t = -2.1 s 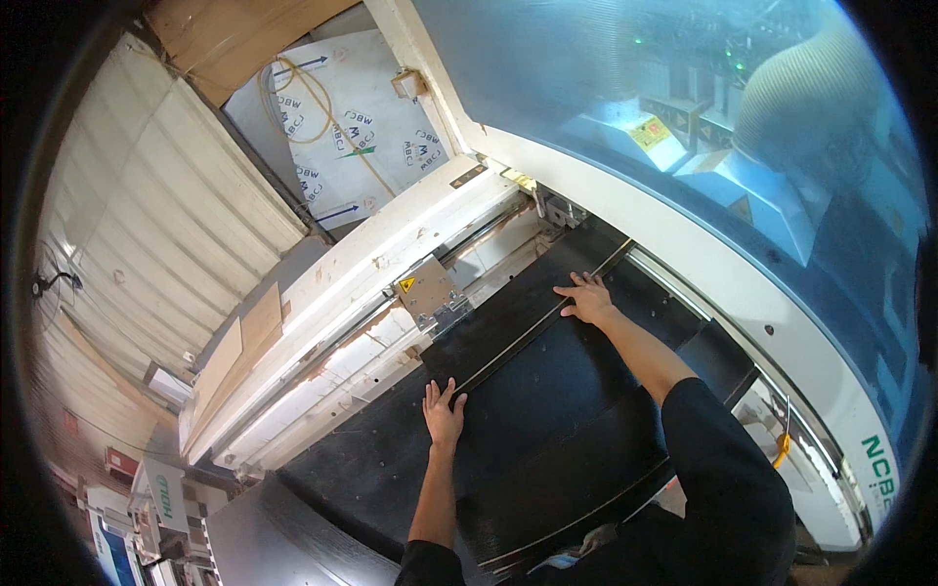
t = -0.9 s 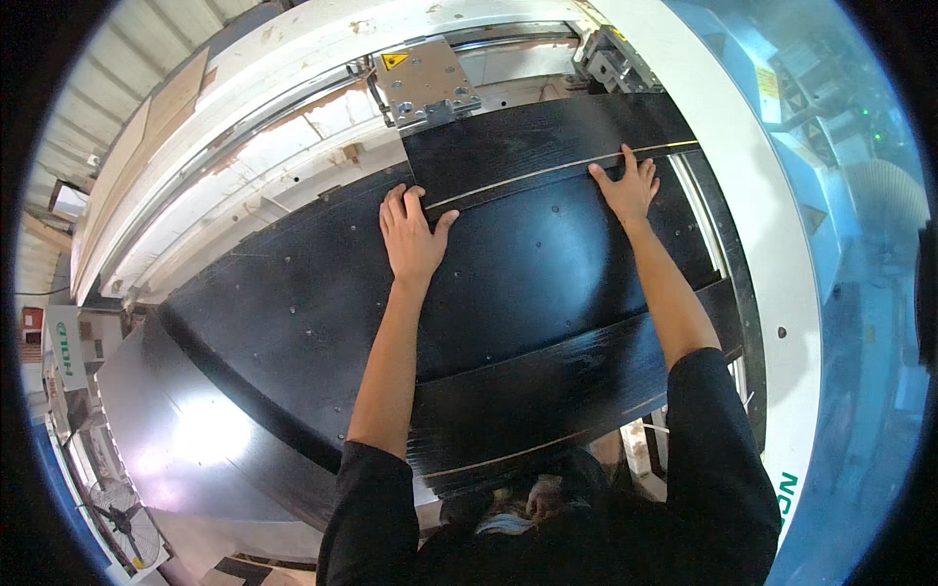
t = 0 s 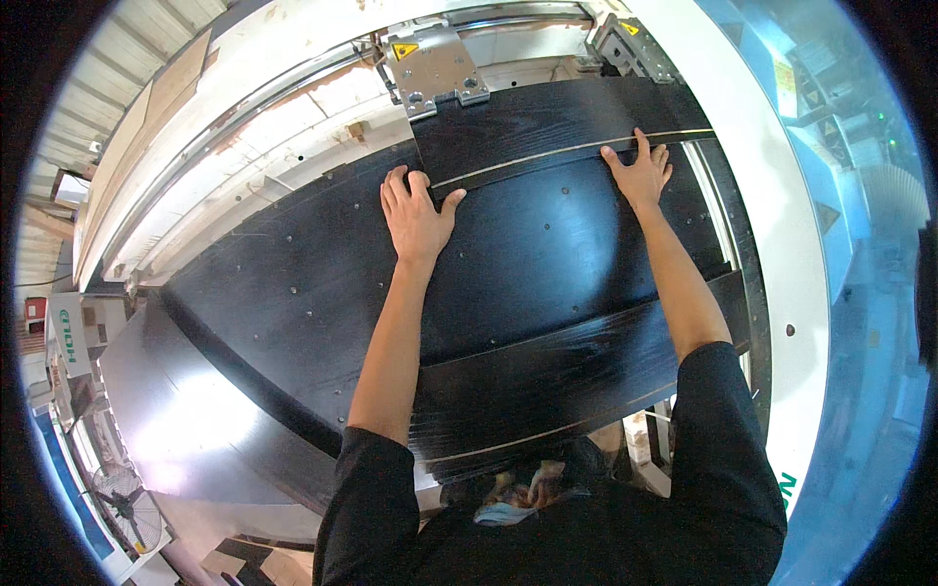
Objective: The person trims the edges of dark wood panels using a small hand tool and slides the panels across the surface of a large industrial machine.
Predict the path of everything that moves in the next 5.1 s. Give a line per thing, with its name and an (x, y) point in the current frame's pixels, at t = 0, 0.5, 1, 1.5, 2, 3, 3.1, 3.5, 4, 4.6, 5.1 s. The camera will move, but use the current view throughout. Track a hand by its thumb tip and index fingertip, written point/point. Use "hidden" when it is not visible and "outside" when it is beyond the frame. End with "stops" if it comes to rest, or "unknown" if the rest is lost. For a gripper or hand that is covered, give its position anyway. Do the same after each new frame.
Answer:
dark wood panel: (557, 126) (574, 129) (659, 135) (659, 135) (659, 135) (659, 135) (659, 135) (659, 135) (659, 135) hidden hidden
left hand: (459, 192)/(424, 181) (444, 191)/(409, 174) (445, 155)/(404, 133) (415, 189)/(388, 152) (383, 254)/(370, 236) (452, 326)/(434, 290) (462, 326)/(446, 292) (478, 336)/(461, 305) (478, 349)/(460, 320) (481, 363)/(464, 332) (503, 367)/(483, 337)
right hand: (600, 150)/(639, 129) (601, 150)/(627, 134) (585, 478)/(583, 477) (514, 500)/(508, 503) (534, 464)/(528, 465) (570, 449)/(567, 447) (570, 447)/(568, 445) (585, 433)/(581, 432) (651, 370)/(639, 365) (700, 398)/(703, 393) (711, 398)/(716, 396)

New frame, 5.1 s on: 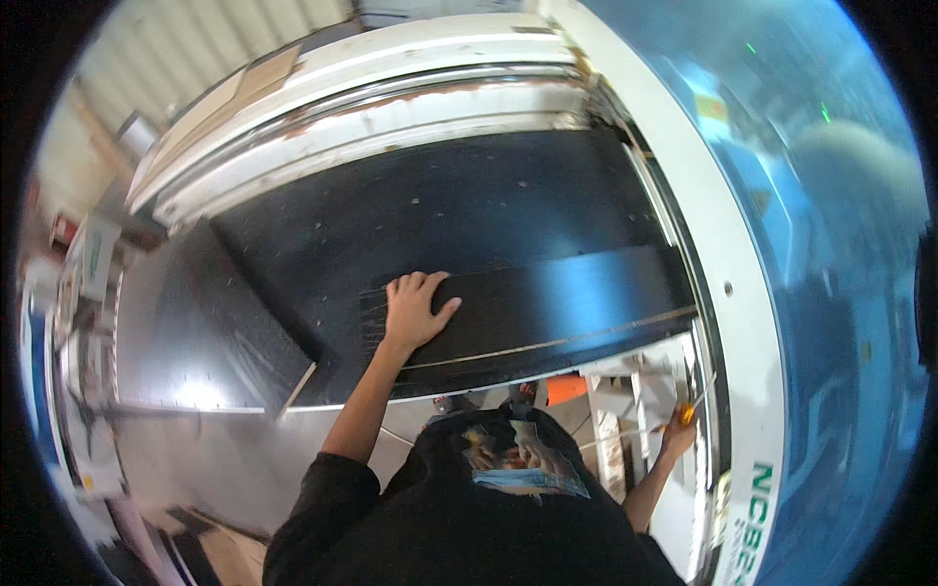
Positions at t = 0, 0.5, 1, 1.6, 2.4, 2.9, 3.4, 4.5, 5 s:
yellow air blow gun: (686, 416) (568, 388) (565, 408) (535, 375) (581, 369) (570, 376) (548, 378) (551, 381) (540, 376)
left hand: (456, 302)/(444, 276) (454, 290)/(445, 273) (455, 285)/(445, 275) (456, 283)/(444, 275) (441, 280)/(437, 270) (445, 278)/(439, 267) (513, 331)/(520, 298) (527, 351)/(532, 339) (506, 331)/(513, 320)
right hand: (676, 405)/(684, 408) (559, 394)/(564, 390) (553, 423)/(562, 424) (517, 390)/(528, 387) (565, 378)/(574, 385) (553, 388)/(559, 393) (530, 390)/(534, 393) (532, 395)/(535, 395) (521, 392)/(534, 396)

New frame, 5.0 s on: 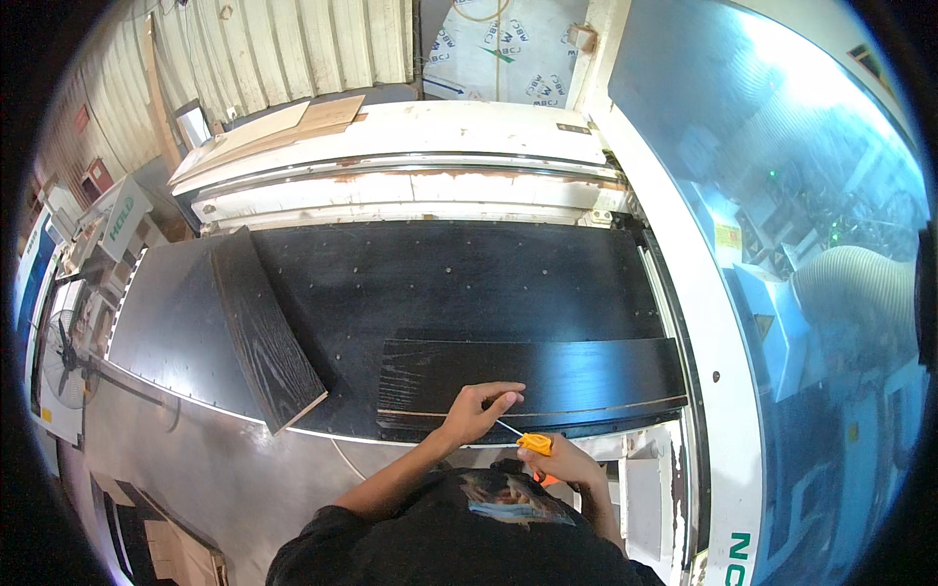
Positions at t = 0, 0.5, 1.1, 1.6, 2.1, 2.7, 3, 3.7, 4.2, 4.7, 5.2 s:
dark wood panel: hidden hidden (643, 238) (643, 238) (643, 238) (643, 238) (643, 238) (643, 238) (643, 238) (559, 239) (527, 261)
yellow air blow gun: (536, 442) (539, 451) (538, 447) (531, 453) (527, 461) (512, 455) (493, 452) (588, 396) (592, 394) (635, 380) (525, 309)
left hand: (514, 395)/(520, 388) (521, 423)/(532, 398) (513, 405)/(530, 393) (512, 418)/(527, 401) (513, 419)/(527, 409) (498, 409)/(512, 398) (472, 412)/(489, 400) (441, 342)/(437, 318) (517, 284)/(519, 264) (550, 273)/(547, 240) (516, 310)/(515, 271)
right hand: (518, 453)/(529, 460) (522, 463)/(528, 465) (518, 456)/(524, 458) (512, 467)/(518, 462) (508, 472)/(517, 470) (492, 464)/(503, 462) (473, 462)/(481, 459) (572, 397)/(581, 406) (584, 390)/(586, 399) (622, 380)/(627, 391) (521, 315)/(538, 316)

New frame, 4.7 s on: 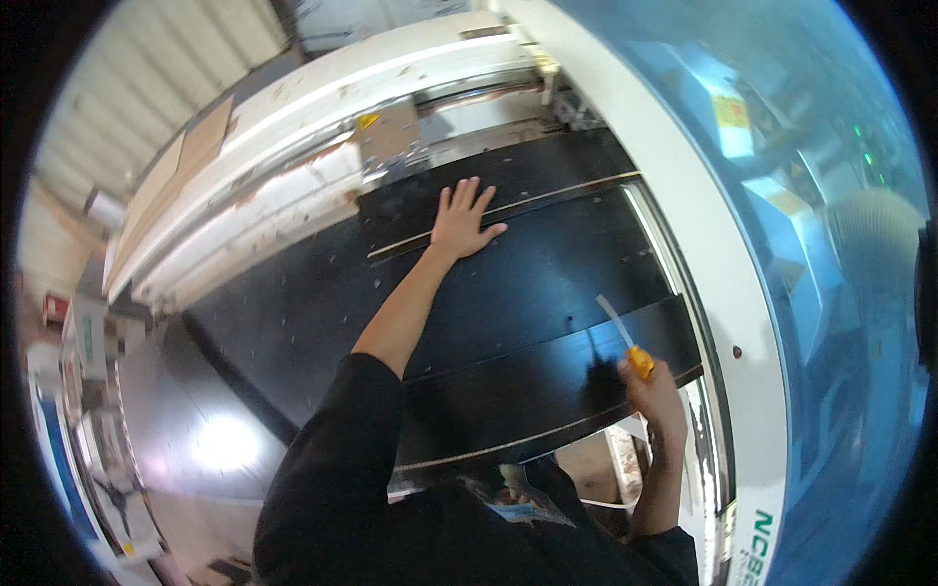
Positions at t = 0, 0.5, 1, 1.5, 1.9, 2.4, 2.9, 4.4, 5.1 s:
dark wood panel: (506, 188) (471, 236) (469, 254) (478, 242) (480, 243) (465, 258) (458, 266) (392, 412) (334, 418)
yellow air blow gun: (639, 360) (484, 317) (579, 301) (535, 378) (698, 390) (699, 437) (692, 454) stops
left hand: (507, 229)/(492, 187) (478, 292)/(462, 244) (458, 299)/(440, 250) (457, 297)/(443, 249) (454, 296)/(441, 248) (436, 314)/(425, 266) (348, 315)/(313, 293) (225, 433)/(227, 422) (274, 436)/(250, 426)
right hand: (623, 364)/(631, 367) (480, 325)/(503, 312) (569, 307)/(586, 318) (522, 395)/(542, 395) (684, 388)/(693, 390) (696, 438)/(711, 435) (599, 275)/(605, 259) (638, 331)/(628, 332) (519, 384)/(526, 372)

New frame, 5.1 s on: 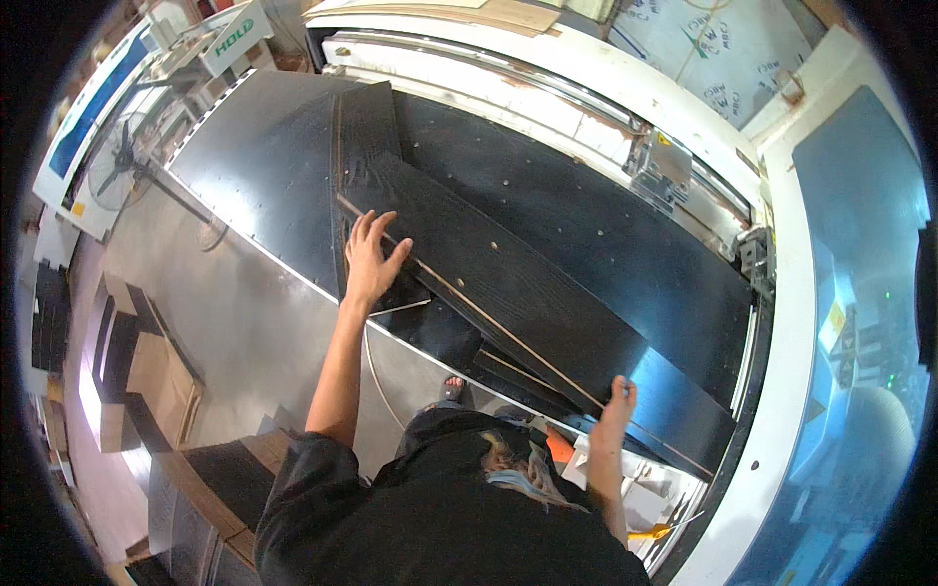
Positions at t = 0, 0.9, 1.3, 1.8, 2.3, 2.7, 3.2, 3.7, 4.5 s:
dark wood panel: (487, 278) (357, 204) (367, 193) stops
dark wood panel: (645, 396) (645, 396) (603, 358) (602, 366) (632, 304) (670, 264) (677, 259) (683, 258) (691, 259)
left hand: (401, 243)/(384, 216) (356, 256)/(309, 243) (361, 236)/(314, 224) (358, 235)/(313, 221) (360, 227)/(330, 201) (552, 240)/(559, 204) (597, 237)/(605, 225) (608, 235)/(612, 223) (616, 233)/(608, 198)
right hand: (617, 377)/(618, 375) (522, 372)/(509, 365) (589, 391)/(596, 375) (610, 417)/(618, 391) (631, 326)/(639, 303) (658, 292)/(662, 270) (690, 293)/(699, 275) (697, 294)/(710, 282) (686, 284)/(723, 293)

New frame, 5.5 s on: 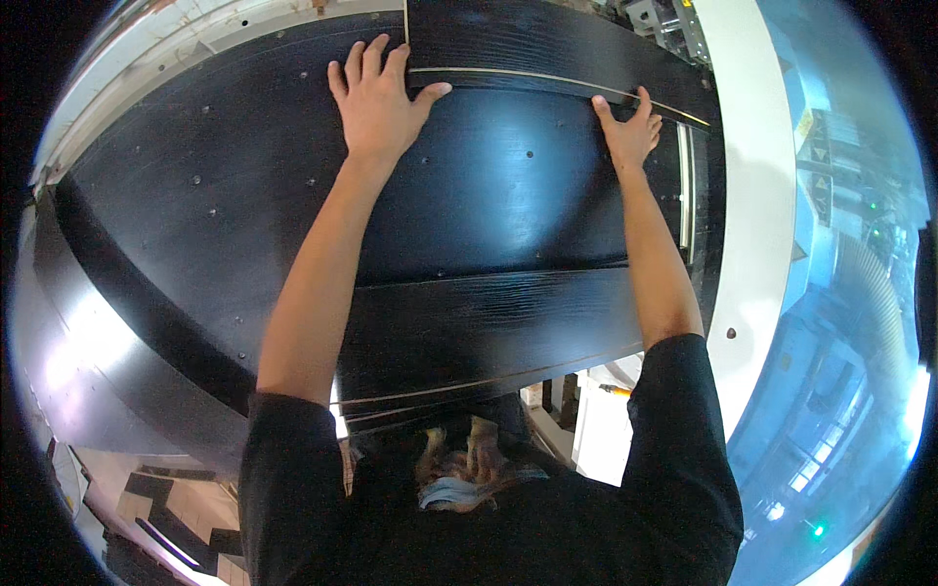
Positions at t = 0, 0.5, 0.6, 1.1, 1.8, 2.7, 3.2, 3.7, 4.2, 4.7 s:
dark wood panel: (564, 50) (559, 46) (561, 45) (565, 49) (576, 53) (720, 138) stops
yellow air blow gun: (619, 391) (619, 391) (619, 391) (619, 391) hidden (634, 376) (631, 369) (647, 390) (619, 428) (564, 418)
left hand: (442, 84)/(403, 44) (440, 87)/(399, 47) (438, 85)/(397, 45) (439, 87)/(397, 47) (421, 90)/(380, 52) (449, 150)/(418, 92) (477, 280)/(463, 248) (480, 279)/(475, 255) (565, 409)/(589, 363) (551, 423)/(560, 398)

